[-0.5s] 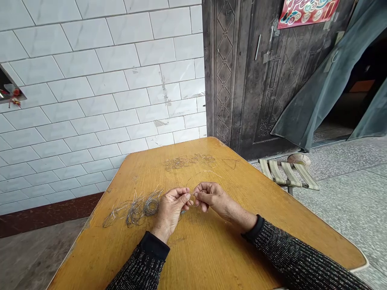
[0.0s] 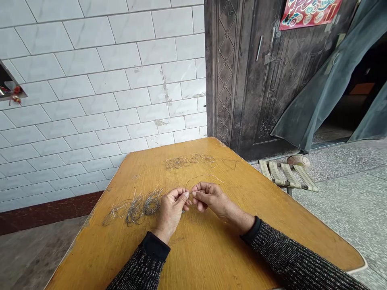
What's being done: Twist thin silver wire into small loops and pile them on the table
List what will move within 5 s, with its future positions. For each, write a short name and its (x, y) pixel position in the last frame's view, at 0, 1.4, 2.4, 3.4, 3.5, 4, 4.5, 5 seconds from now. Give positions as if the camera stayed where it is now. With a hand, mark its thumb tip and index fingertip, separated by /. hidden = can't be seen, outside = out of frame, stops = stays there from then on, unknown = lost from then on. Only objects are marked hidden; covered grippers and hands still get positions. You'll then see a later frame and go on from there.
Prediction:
thin silver wire strand: (191, 192) (194, 198) (197, 221) (199, 220) (199, 219) (194, 210) (199, 213) (200, 214)
left hand: (190, 192)/(191, 195) (195, 203)/(194, 206) (201, 223)/(202, 225) (201, 224)/(198, 226) (200, 222)/(197, 223) (197, 213)/(195, 214) (201, 216)/(199, 217) (202, 216)/(200, 217)
right hand: (191, 193)/(193, 196) (206, 187)/(204, 189) (203, 202)/(194, 206) (199, 206)/(194, 207) (198, 202)/(190, 197) (198, 196)/(189, 193) (198, 199)/(189, 200) (195, 201)/(188, 201)

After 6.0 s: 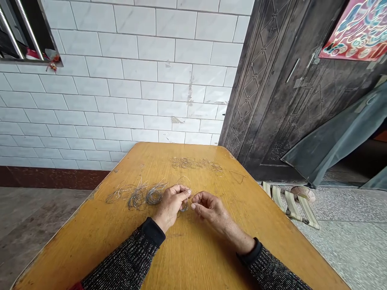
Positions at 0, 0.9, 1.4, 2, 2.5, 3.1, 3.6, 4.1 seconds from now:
thin silver wire strand: (190, 198) (190, 198) (197, 194) (199, 194) (199, 194) (190, 196) (190, 198) (204, 211)
left hand: (192, 191)/(190, 194) (190, 191)/(187, 193) (197, 197)/(194, 200) (198, 197)/(196, 199) (198, 195)/(196, 198) (191, 191)/(190, 192) (191, 194)/(189, 194) (205, 215)/(204, 219)
right hand: (191, 204)/(195, 205) (196, 201)/(191, 204) (204, 192)/(202, 197) (206, 193)/(202, 196) (204, 194)/(201, 197) (192, 200)/(189, 194) (191, 203)/(186, 198) (201, 197)/(199, 198)

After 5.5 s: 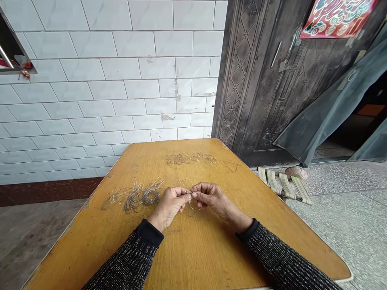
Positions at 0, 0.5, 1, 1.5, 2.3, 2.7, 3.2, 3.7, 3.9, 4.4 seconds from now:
left hand: (194, 195)/(192, 199) (195, 197)/(195, 193) (196, 198)/(192, 196) (191, 191)/(187, 192) (193, 192)/(189, 193) (193, 192)/(190, 193) (187, 197)/(186, 195) (190, 196)/(188, 193) (190, 193)/(190, 184) (187, 188)/(190, 180)
right hand: (191, 194)/(192, 195) (194, 189)/(193, 191) (194, 190)/(196, 196) (193, 189)/(198, 197) (193, 189)/(196, 199) (193, 189)/(197, 199) (190, 193)/(195, 201) (190, 194)/(197, 201) stops

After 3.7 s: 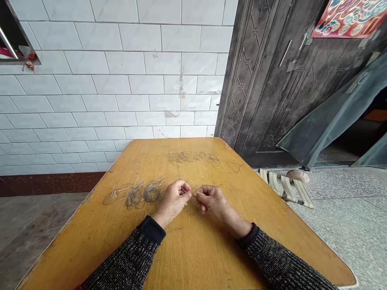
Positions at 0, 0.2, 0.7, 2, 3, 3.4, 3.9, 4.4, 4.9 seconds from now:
thin silver wire strand: (193, 197) (194, 194) (194, 194) (194, 192) (193, 195) (189, 195) (191, 197) (204, 206) (202, 207)
left hand: (192, 194)/(190, 191) (193, 191)/(192, 183) (190, 187)/(192, 178) (194, 190)/(193, 189) (194, 190)/(194, 194) (191, 185)/(190, 190) (193, 191)/(189, 195) (203, 208)/(202, 212) (204, 210)/(203, 214)
right hand: (193, 192)/(199, 200) (193, 192)/(200, 200) (195, 192)/(202, 201) (197, 188)/(197, 194) (197, 191)/(197, 196) (189, 198)/(191, 200) (193, 204)/(192, 207) (199, 187)/(205, 198) (198, 187)/(203, 196)

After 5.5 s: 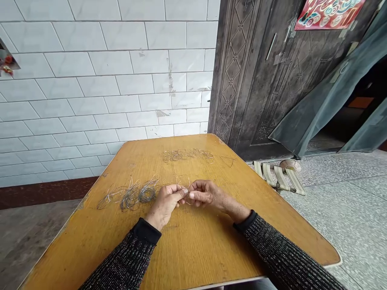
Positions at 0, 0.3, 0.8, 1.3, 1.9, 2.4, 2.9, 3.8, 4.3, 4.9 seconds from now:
thin silver wire strand: (187, 193) (183, 193) (183, 193) (185, 189) (186, 186) (185, 185) (185, 185) (187, 186) (186, 187) (192, 192)
left hand: (188, 191)/(186, 197) (185, 187)/(183, 192) (184, 186)/(181, 190) (185, 186)/(185, 184) (185, 188)/(184, 184) (184, 185)/(180, 180) (184, 187)/(181, 184) (187, 189)/(184, 188) (185, 188)/(182, 186) (190, 194)/(189, 193)
right hand: (189, 194)/(190, 196) (183, 200)/(186, 212) (185, 196)/(185, 209) (187, 191)/(186, 203) (189, 187)/(190, 193) (191, 183)/(192, 187) (189, 186)/(190, 190) (192, 188)/(191, 190) (190, 186)/(190, 189) (195, 175)/(193, 178)

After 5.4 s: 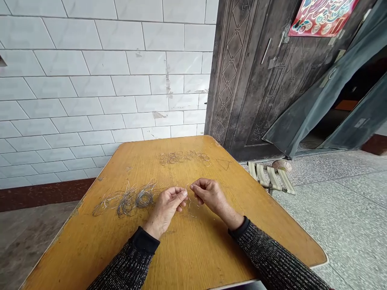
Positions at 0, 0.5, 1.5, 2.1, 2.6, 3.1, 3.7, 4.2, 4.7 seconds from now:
thin silver wire strand: (189, 197) (190, 200) (190, 199) (185, 195) (184, 195) (184, 195) (183, 195) (180, 194) (179, 195)
left hand: (188, 192)/(187, 195) (190, 199)/(187, 198) (191, 197)/(189, 201) (184, 193)/(180, 192) (183, 193)/(179, 192) (183, 193)/(179, 192) (183, 196)/(177, 192) (180, 193)/(173, 191) (179, 191)/(173, 189)
right hand: (191, 185)/(195, 194) (188, 188)/(189, 194) (189, 185)/(191, 191) (186, 195)/(190, 199) (187, 193)/(189, 197) (186, 194)/(189, 198) (186, 195)/(188, 200) (182, 200)/(181, 201) (184, 194)/(183, 199)

